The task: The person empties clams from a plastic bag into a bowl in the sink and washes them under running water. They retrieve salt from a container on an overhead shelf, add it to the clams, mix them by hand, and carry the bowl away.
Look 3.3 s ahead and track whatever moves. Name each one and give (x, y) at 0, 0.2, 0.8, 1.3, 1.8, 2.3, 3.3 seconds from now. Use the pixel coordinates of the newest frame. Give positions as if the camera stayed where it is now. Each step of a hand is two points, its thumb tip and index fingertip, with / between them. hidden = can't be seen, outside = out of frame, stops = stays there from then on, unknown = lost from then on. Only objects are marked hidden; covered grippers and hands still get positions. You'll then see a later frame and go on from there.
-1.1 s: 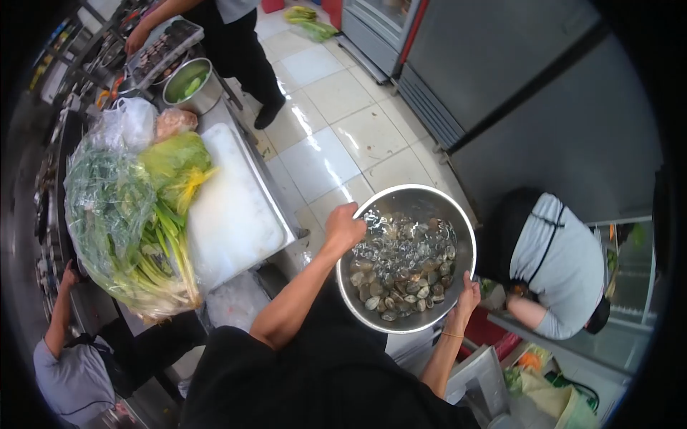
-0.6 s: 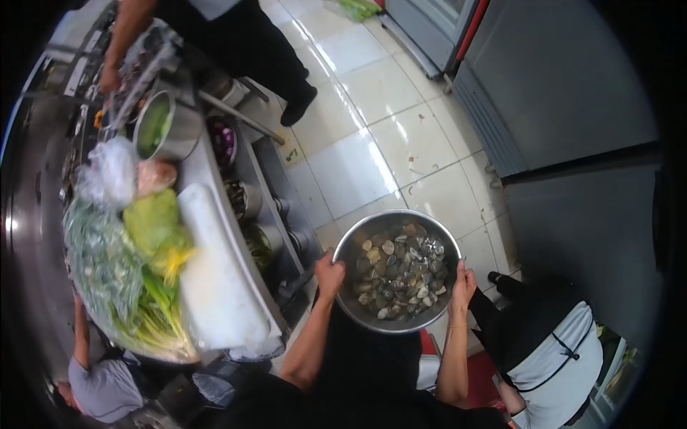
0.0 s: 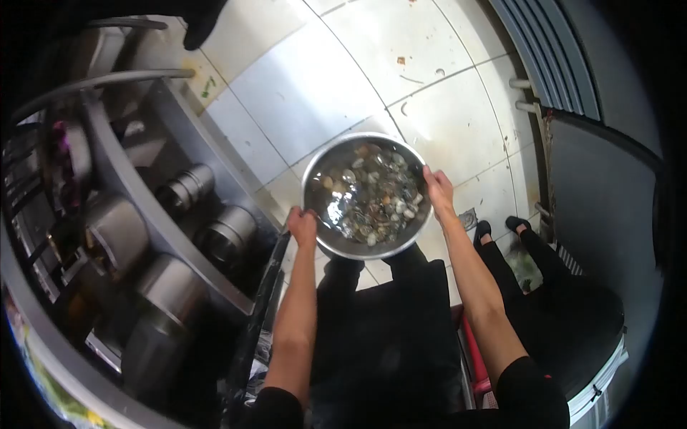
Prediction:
steel bowl of clams: (367, 196) (355, 178) (316, 156) (264, 167) (250, 178) (250, 178) hidden
left hand: (310, 212)/(306, 216) (304, 192)/(301, 196) (273, 173)/(265, 169) (313, 179)/(309, 174) (369, 167)/(361, 157) (527, 307)/(519, 273) outside
right hand: (425, 168)/(428, 185) (408, 154)/(412, 171) (365, 155)/(372, 142) (306, 179)/(316, 174) (321, 213)/(326, 201) (410, 340)/(415, 334) outside

